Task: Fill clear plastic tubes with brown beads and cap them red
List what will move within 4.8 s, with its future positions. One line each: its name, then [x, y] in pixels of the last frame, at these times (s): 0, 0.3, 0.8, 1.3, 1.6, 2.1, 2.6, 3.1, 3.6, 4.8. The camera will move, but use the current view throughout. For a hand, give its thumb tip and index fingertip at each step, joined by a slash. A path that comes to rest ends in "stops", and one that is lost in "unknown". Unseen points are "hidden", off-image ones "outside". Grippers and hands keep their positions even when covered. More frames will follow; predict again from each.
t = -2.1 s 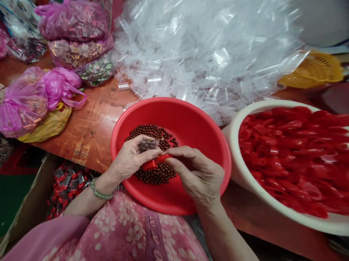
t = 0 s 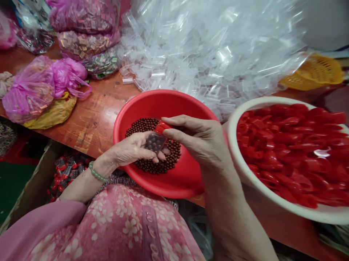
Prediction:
clear plastic tube: [155, 142] [153, 146] [153, 144] [152, 141] [153, 139] [151, 138] [146, 138] [146, 141] [143, 145] [68, 163]
red plastic cap: [162, 128] [160, 135] [162, 136] [159, 131] [173, 133] [157, 128] [149, 128] [148, 130] [145, 135] [69, 158]
left hand: [160, 159]/[164, 145] [160, 160]/[161, 149] [161, 156]/[159, 148] [159, 152]/[159, 146] [160, 151]/[162, 142] [161, 147]/[161, 143] [155, 140]/[154, 142] [152, 132]/[155, 143] [144, 126]/[149, 142] [67, 155]/[73, 158]
right hand: [162, 131]/[161, 121] [162, 139]/[158, 131] [162, 140]/[156, 134] [160, 135]/[155, 130] [176, 138]/[171, 132] [157, 132]/[157, 123] [138, 150]/[148, 120] [139, 146]/[144, 123] [140, 150]/[143, 128] [160, 85]/[162, 88]

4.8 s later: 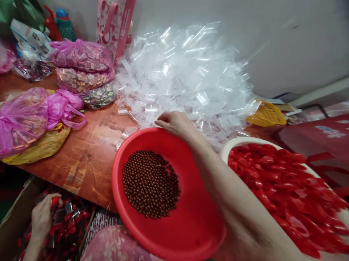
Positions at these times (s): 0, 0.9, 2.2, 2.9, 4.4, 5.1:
clear plastic tube: hidden [152, 145] hidden [142, 198] [165, 187] [165, 186]
red basin of brown beads: [169, 193] [167, 187] [172, 182] [174, 182] [173, 189] [173, 189]
left hand: [53, 197]/[61, 198] [136, 156]/[135, 143] [133, 168]/[139, 147] [132, 152]/[132, 142] [177, 197]/[175, 189] [184, 204]/[175, 184]
right hand: [157, 123]/[158, 125] [160, 148]/[156, 147] [174, 183]/[171, 186] [143, 214]/[131, 194] [245, 201]/[245, 199] [242, 177]/[243, 171]

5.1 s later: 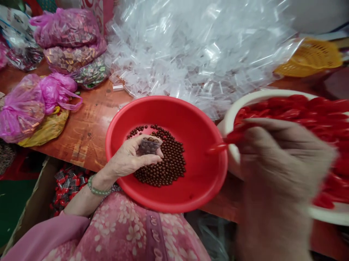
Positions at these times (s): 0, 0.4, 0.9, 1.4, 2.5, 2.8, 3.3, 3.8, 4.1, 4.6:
clear plastic tube: [149, 146] [142, 143] [135, 143] [137, 142] [142, 149] [142, 149] [138, 147] [136, 148] [135, 148] [132, 145]
red plastic cap: [226, 141] [165, 145] [151, 148] [151, 146] [157, 139] [144, 137] [159, 133] [142, 135] [139, 132] [133, 130]
left hand: [164, 158]/[160, 144] [156, 152]/[149, 142] [149, 148]/[145, 145] [149, 147]/[147, 146] [153, 154]/[150, 156] [153, 158]/[151, 154] [148, 161]/[151, 147] [145, 161]/[148, 155] [135, 132]/[144, 147] [128, 126]/[140, 144]
right hand: [229, 126]/[234, 122] [175, 138]/[181, 134] [159, 155]/[149, 146] [153, 151]/[151, 137] [159, 142]/[162, 136] [145, 141]/[147, 135] [160, 137]/[165, 130] [141, 137]/[147, 134] [139, 134]/[145, 133] [133, 132]/[139, 131]

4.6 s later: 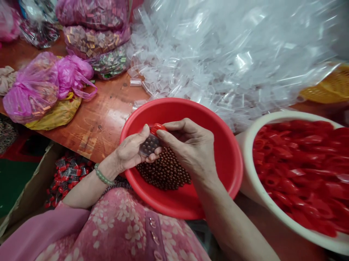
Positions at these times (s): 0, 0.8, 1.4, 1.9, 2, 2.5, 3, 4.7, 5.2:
clear plastic tube: [149, 144] [152, 141] [154, 138] [154, 140] [154, 140] [155, 142] [154, 141] hidden hidden
red plastic cap: [157, 129] [159, 125] [166, 123] [162, 128] [162, 128] [162, 128] [159, 127] hidden hidden
left hand: [148, 124]/[160, 144] [154, 118]/[161, 143] [158, 119]/[164, 143] [156, 122]/[161, 150] [155, 122]/[161, 150] [157, 123]/[159, 152] [153, 119]/[161, 147] unknown
right hand: [157, 131]/[163, 131] [159, 127]/[166, 126] [167, 124]/[176, 125] [163, 129]/[168, 128] [163, 130]/[168, 128] [164, 132]/[169, 133] [143, 150]/[156, 118] [143, 135]/[152, 131] [133, 166]/[144, 172]

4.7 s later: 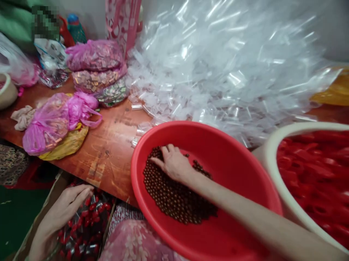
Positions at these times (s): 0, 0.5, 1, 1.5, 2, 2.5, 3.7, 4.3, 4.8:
clear plastic tube: [137, 107] [137, 107] [138, 113] [161, 143] [204, 179] [193, 182] [194, 192] stops
handful of brown beads: hidden hidden [182, 172] [210, 178] [211, 177] [228, 179] [215, 183] hidden hidden
right hand: [152, 157]/[161, 152] [146, 195]/[158, 201] [173, 152]/[166, 166] [210, 153]/[198, 166] [222, 153]/[212, 167] [251, 149]/[230, 167] [226, 159]/[211, 165] [220, 179]/[210, 180] [204, 210]/[205, 190]

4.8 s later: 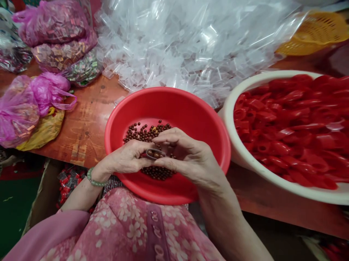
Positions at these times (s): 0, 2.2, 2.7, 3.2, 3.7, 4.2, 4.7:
clear plastic tube: [154, 154] [132, 122] [143, 137] [140, 141] [151, 147] [150, 151] [147, 146]
red plastic cap: hidden hidden [177, 130] [161, 145] [159, 155] [163, 142] [173, 142]
left hand: [162, 165]/[160, 167] [144, 126]/[146, 119] [165, 143]/[157, 140] [158, 147]/[152, 142] [153, 148]/[156, 152] [165, 162]/[160, 159] [165, 154]/[159, 152]

